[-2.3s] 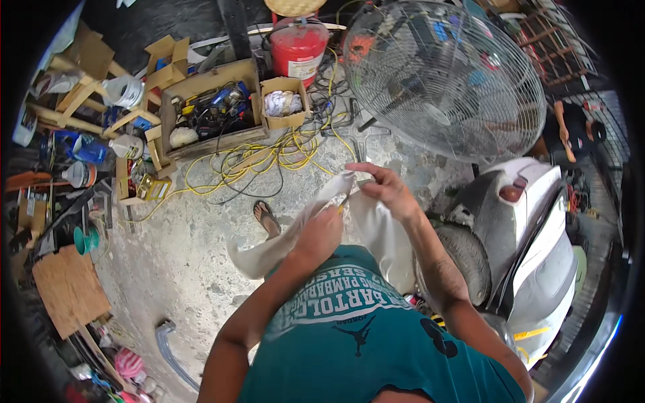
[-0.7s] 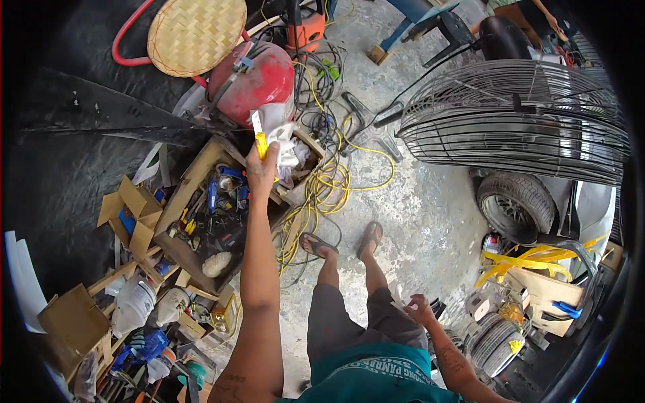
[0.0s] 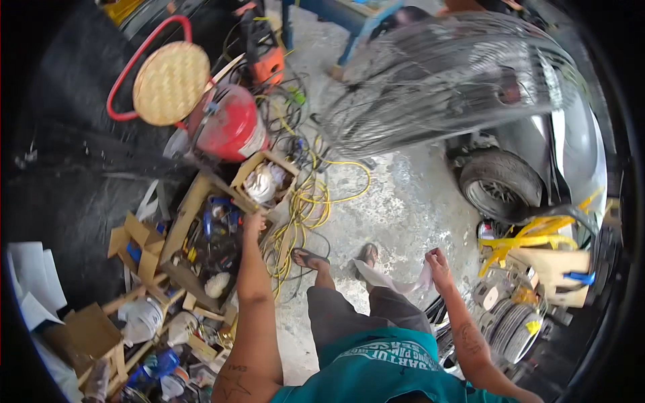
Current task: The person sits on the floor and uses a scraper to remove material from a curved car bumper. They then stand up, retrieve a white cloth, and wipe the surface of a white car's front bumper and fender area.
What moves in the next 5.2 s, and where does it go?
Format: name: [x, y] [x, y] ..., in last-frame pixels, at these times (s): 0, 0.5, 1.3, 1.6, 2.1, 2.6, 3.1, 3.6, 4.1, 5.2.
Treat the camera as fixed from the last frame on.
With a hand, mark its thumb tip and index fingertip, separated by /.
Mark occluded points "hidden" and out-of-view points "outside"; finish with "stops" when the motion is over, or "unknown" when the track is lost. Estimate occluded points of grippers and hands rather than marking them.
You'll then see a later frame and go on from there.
white wiping cloth: [401, 283] [465, 257] [559, 181] [556, 166] [565, 159] [564, 147] [566, 142] [571, 141] [552, 140] [547, 130]
left hand: [260, 208]/[262, 212] [410, 244]/[407, 221] [556, 184]/[551, 183] [553, 155]/[548, 156] [564, 152]/[560, 151] [565, 137]/[560, 138] [568, 132]/[565, 134] [570, 136]/[569, 133] [552, 133]/[548, 130] [545, 136]/[546, 135]
right hand: [427, 256]/[425, 257] [471, 242]/[461, 240] [569, 177]/[563, 177] [567, 172]/[562, 170] [573, 150]/[568, 153] [571, 151]/[567, 150] [571, 155]/[569, 153] [574, 150]/[574, 152] [555, 143]/[554, 143] [548, 189]/[544, 177]

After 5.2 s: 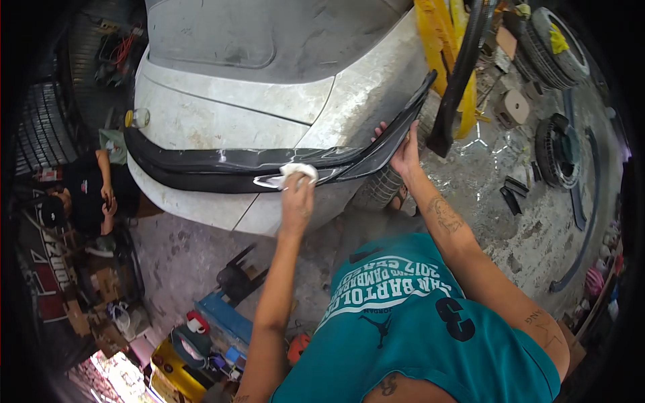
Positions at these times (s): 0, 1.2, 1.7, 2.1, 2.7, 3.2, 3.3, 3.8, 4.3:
white wiping cloth: [298, 173] [369, 158] [394, 133] [397, 134] [332, 185] [357, 179] [362, 175] [394, 149] [409, 115]
left hand: [313, 183]/[310, 177] [374, 173]/[381, 156] [395, 151]/[400, 135] [401, 149]/[403, 132] [339, 199]/[346, 178] [359, 194]/[358, 179] [372, 190]/[368, 171] [405, 167]/[397, 144] [427, 137]/[423, 114]
right hand: [420, 121]/[393, 121] [417, 127]/[393, 121] [407, 129]/[380, 128] [399, 135]/[388, 126] [415, 130]/[391, 123] [415, 128]/[392, 122] [414, 129]/[390, 124] [410, 138]/[388, 127] [404, 145]/[381, 136]

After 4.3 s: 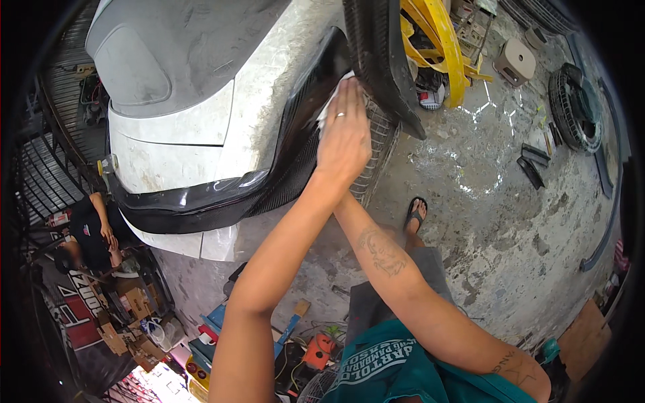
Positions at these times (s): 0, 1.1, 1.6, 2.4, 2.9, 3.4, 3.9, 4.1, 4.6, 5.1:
white wiping cloth: [337, 99] [321, 162] [296, 188] [325, 129] [357, 77] [346, 112] [336, 153] [308, 184] [333, 122] [338, 51]
left hand: [372, 123]/[358, 91] [332, 215]/[309, 170] [285, 225]/[283, 196] [269, 177]/[266, 159] [281, 173]/[275, 157] [268, 169]/[269, 156] [270, 167]/[272, 161] [271, 163]/[272, 159] [266, 164]/[279, 150] [263, 171]/[274, 157]
right hand: [351, 138]/[323, 131] [360, 120]/[333, 126] [360, 116]/[337, 113] [310, 144]/[345, 124] [347, 83]/[365, 68] [330, 121]/[351, 104] [327, 167]/[330, 143] [281, 193]/[304, 175] [286, 119]/[340, 95] [322, 76]/[347, 55]

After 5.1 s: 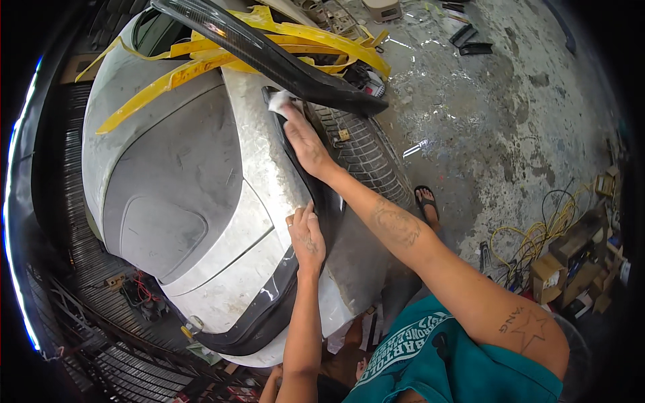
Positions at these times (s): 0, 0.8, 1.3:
white wiping cloth: [281, 103] [275, 110] [262, 99]
right hand: [287, 122]/[288, 102] [259, 139]/[261, 110] [266, 129]/[271, 97]

